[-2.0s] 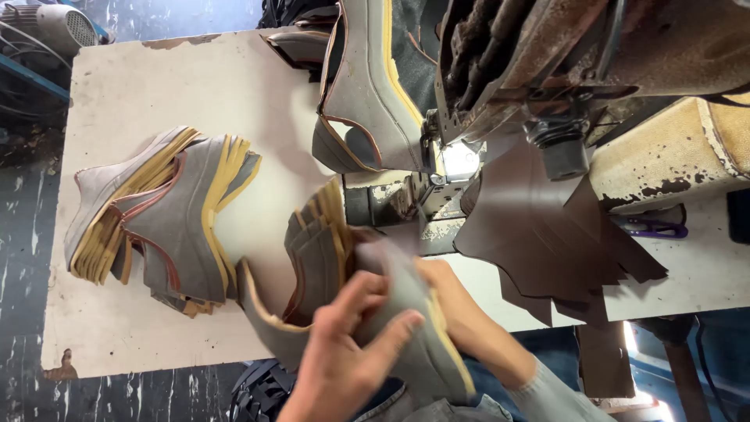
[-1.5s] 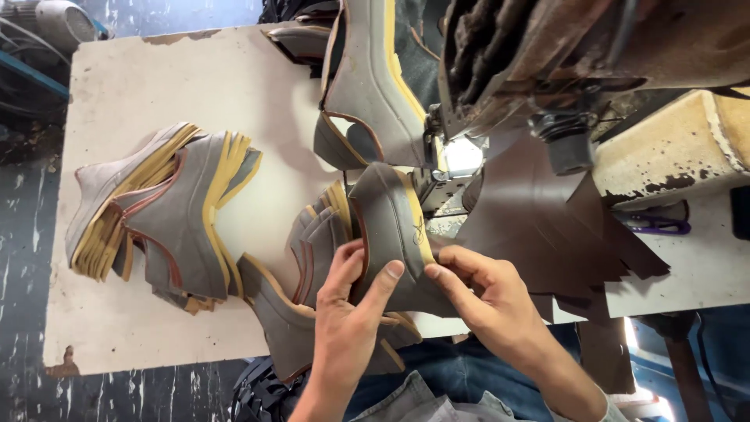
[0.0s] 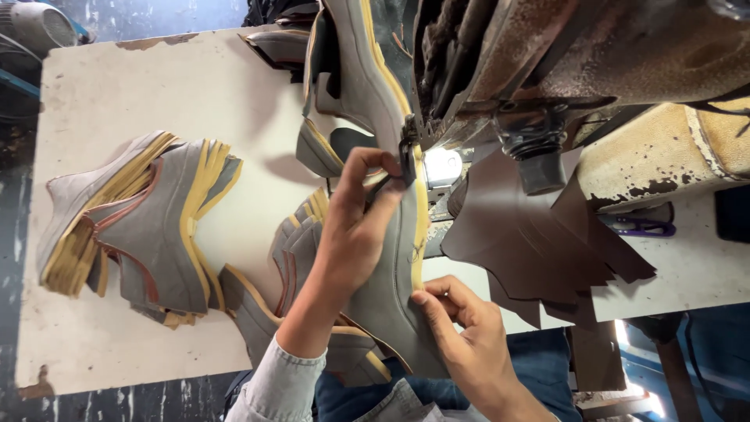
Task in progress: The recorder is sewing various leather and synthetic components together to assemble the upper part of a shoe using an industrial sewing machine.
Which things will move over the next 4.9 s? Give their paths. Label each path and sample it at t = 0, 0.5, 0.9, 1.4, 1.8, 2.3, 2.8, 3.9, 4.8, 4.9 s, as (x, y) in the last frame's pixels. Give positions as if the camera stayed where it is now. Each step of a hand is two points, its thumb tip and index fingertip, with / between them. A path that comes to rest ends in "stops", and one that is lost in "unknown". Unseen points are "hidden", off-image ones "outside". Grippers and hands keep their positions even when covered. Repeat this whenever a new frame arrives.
gray shoe panel with yellow trim: (393, 264) (399, 218) (393, 187) (384, 159) (361, 132) (370, 138) stops
gray shoe panel with yellow trim: (260, 331) (260, 331) (260, 331) (260, 331) (260, 331) (277, 358) (317, 322) (392, 308) (381, 279) (384, 275)
dark brown leather piece: (513, 240) (513, 240) (513, 240) (513, 240) (513, 240) (491, 228) (388, 271) hidden hidden hidden
left hand: (399, 192)/(399, 175) (397, 228)/(389, 179) (389, 172)/(326, 105) (402, 205)/(395, 173) (378, 155)/(370, 138) (244, 336)/(231, 381) (312, 330)/(304, 322) (383, 235)/(397, 214) (389, 227)/(395, 195) (387, 213)/(394, 182)
right hand: (420, 301)/(412, 306) (438, 224)/(429, 230) (436, 235)/(432, 233) (419, 232)/(414, 236) (458, 220)/(486, 197) (522, 227)/(530, 223) (428, 279)/(421, 274) (435, 335)/(424, 322) (408, 320)/(402, 320) (412, 316)/(406, 315)

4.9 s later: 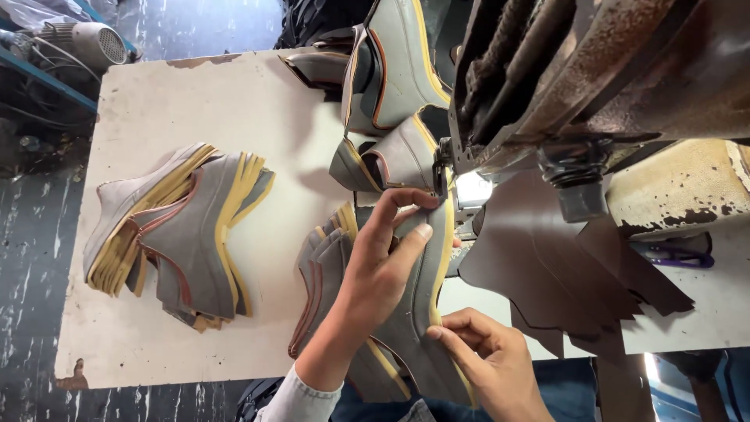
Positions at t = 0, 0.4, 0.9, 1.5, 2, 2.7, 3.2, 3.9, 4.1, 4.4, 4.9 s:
gray shoe panel with yellow trim: (416, 295) (422, 272) (424, 183) (420, 130) (379, 98) (376, 133) stops
gray shoe panel with yellow trim: (326, 281) (326, 281) (326, 281) (326, 281) (326, 281) (326, 281) (343, 304) (407, 310) (417, 341) (423, 340) (426, 308)
dark brown leather piece: (533, 256) (533, 256) (533, 256) (533, 256) (533, 256) (517, 247) (489, 283) (450, 299) (430, 273) hidden hidden
left hand: (423, 235)/(432, 205) (431, 210)/(431, 173) (423, 213)/(419, 156) (435, 227)/(434, 194) (428, 173)/(421, 158) (339, 306)/(307, 273) (345, 305)/(328, 310) (392, 295)/(400, 319) (394, 279)/(411, 243) (404, 267)/(426, 233) (435, 253)/(440, 212)
right hand: (440, 338)/(433, 337) (458, 306)/(453, 303) (478, 254)/(470, 251) (446, 250)/(446, 252) (511, 259)/(550, 229) (546, 262)/(553, 257) (519, 303)/(513, 290) (453, 331)/(439, 327) (457, 354)/(452, 373) (458, 360)/(454, 381) (445, 345)/(434, 328)

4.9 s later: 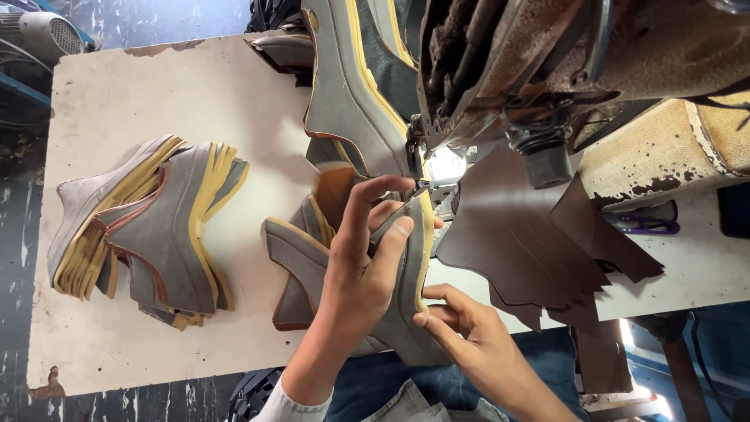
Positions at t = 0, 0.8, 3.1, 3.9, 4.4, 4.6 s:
gray shoe panel with yellow trim: (401, 287) (403, 244) (370, 129) stops
gray shoe panel with yellow trim: (334, 193) (334, 193) (327, 199) (319, 213) (297, 205) (314, 239)
dark brown leather piece: (516, 232) (516, 232) (516, 232) (516, 232) (479, 224) (494, 231)
left hand: (404, 230)/(407, 186) (407, 219)/(403, 160) (356, 240)/(353, 201) (365, 221)/(361, 212) (374, 214)/(344, 206) (333, 217)/(318, 208)
right hand: (423, 323)/(412, 307) (442, 256)/(429, 254) (717, 237)/(711, 231) (478, 236)/(507, 217) (518, 222)/(521, 218) (545, 234)/(553, 223)

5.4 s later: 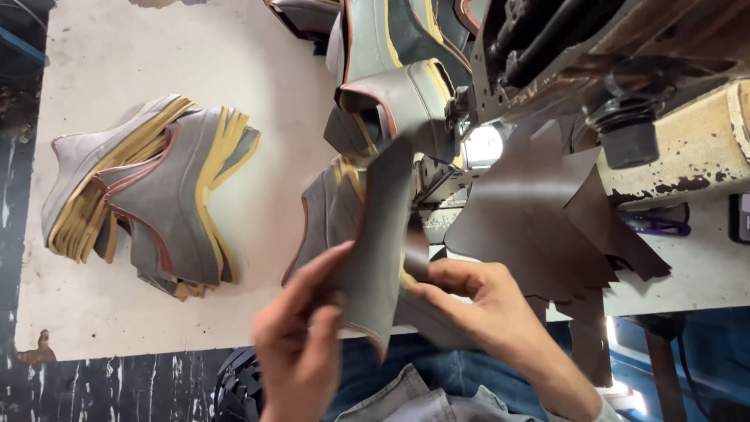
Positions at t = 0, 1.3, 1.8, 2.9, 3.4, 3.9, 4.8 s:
gray shoe panel with yellow trim: (381, 240) (431, 269) (426, 238) (432, 89) (359, 7) (439, 2) (439, 2)
gray shoe panel with yellow trim: (322, 223) (322, 223) (322, 223) (322, 223) (322, 223) (270, 209) (433, 271)
dark brown leather piece: (527, 223) (527, 223) (527, 223) (527, 223) (527, 223) (530, 206) hidden
left hand: (336, 315)/(345, 251) (452, 209)/(469, 171) (445, 156)/(445, 123) (453, 183)/(451, 143) (439, 126)/(415, 103) (294, 224)/(242, 207) (420, 220)/(438, 212)
right hand: (418, 296)/(411, 296) (448, 305)/(441, 307) (464, 258)/(452, 265) (470, 207)/(456, 210) (496, 231)/(539, 179) (560, 222)/(566, 217) (467, 302)/(453, 292)

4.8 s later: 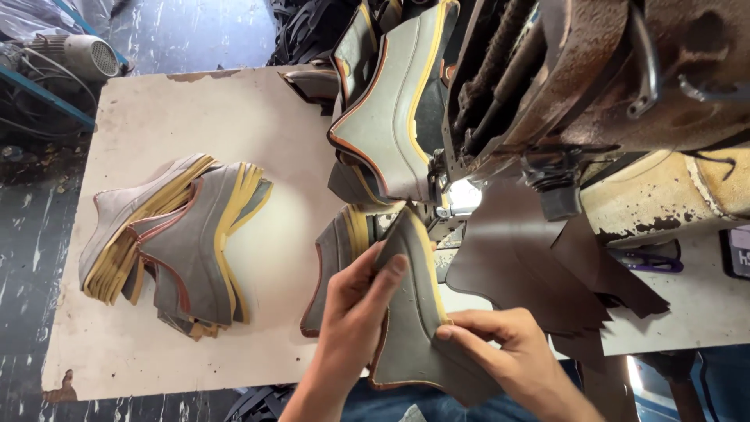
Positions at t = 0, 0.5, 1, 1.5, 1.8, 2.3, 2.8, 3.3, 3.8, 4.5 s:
gray shoe panel with yellow trim: (412, 311) (420, 284) (428, 261) (433, 232) (417, 197) (415, 176) (409, 163) stops
gray shoe panel with yellow trim: (332, 264) (332, 264) (332, 264) (332, 264) (332, 264) (332, 264) (332, 264) (377, 313) (401, 343) (459, 324)
dark brown leather piece: (521, 258) (521, 258) (521, 258) (521, 258) (521, 258) (521, 258) (521, 258) (553, 261) (450, 295) (473, 296)
left hand: (402, 265)/(418, 257) (424, 237)/(435, 205) (437, 228)/(433, 176) (429, 229)/(429, 181) (438, 240)/(425, 199) (449, 219)/(443, 195) (389, 245)/(360, 204) (364, 306)/(331, 288) (377, 334)/(373, 304) (431, 329)/(429, 328)
right hand: (451, 339)/(439, 329) (440, 324)/(431, 327) (464, 279)/(449, 283) (478, 257)/(469, 254) (456, 267)/(443, 260) (480, 252)/(457, 247) (528, 255)/(538, 258) (572, 273)/(582, 268) (475, 314)/(471, 305) (471, 333)/(456, 327)

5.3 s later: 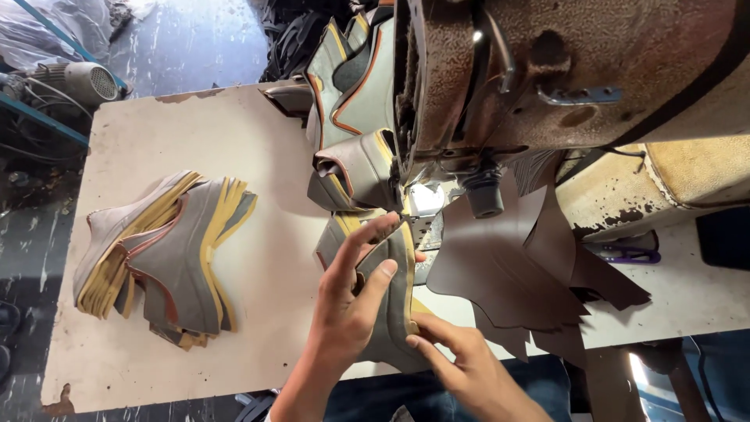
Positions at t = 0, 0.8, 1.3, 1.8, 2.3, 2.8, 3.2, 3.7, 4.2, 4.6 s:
gray shoe panel with yellow trim: (389, 299) (384, 273) (381, 222) (368, 174) (343, 121) (349, 155) stops
gray shoe panel with yellow trim: (332, 249) (332, 249) (332, 249) (332, 249) (332, 249) (332, 249) (332, 302) (286, 308) (358, 326) (371, 321)
dark brown leather piece: (502, 260) (502, 260) (502, 260) (502, 260) (502, 260) (502, 260) (461, 265) (367, 318) hidden hidden
left hand: (390, 271)/(394, 221) (384, 226)/(376, 183) (372, 235)/(368, 187) (385, 253)/(382, 221) (384, 200)/(376, 192) (348, 298)/(312, 302) (335, 306)/(306, 276) (297, 330)/(284, 314) (348, 316)/(360, 310) (365, 286)/(364, 233)
right hand: (415, 345)/(398, 326) (420, 297)/(410, 302) (429, 260)/(421, 255) (403, 269)/(392, 269) (445, 246)/(430, 234) (478, 266)/(497, 248) (476, 269)/(486, 266) (411, 303)/(405, 305) (405, 345)/(392, 343) (396, 354)/(380, 322)

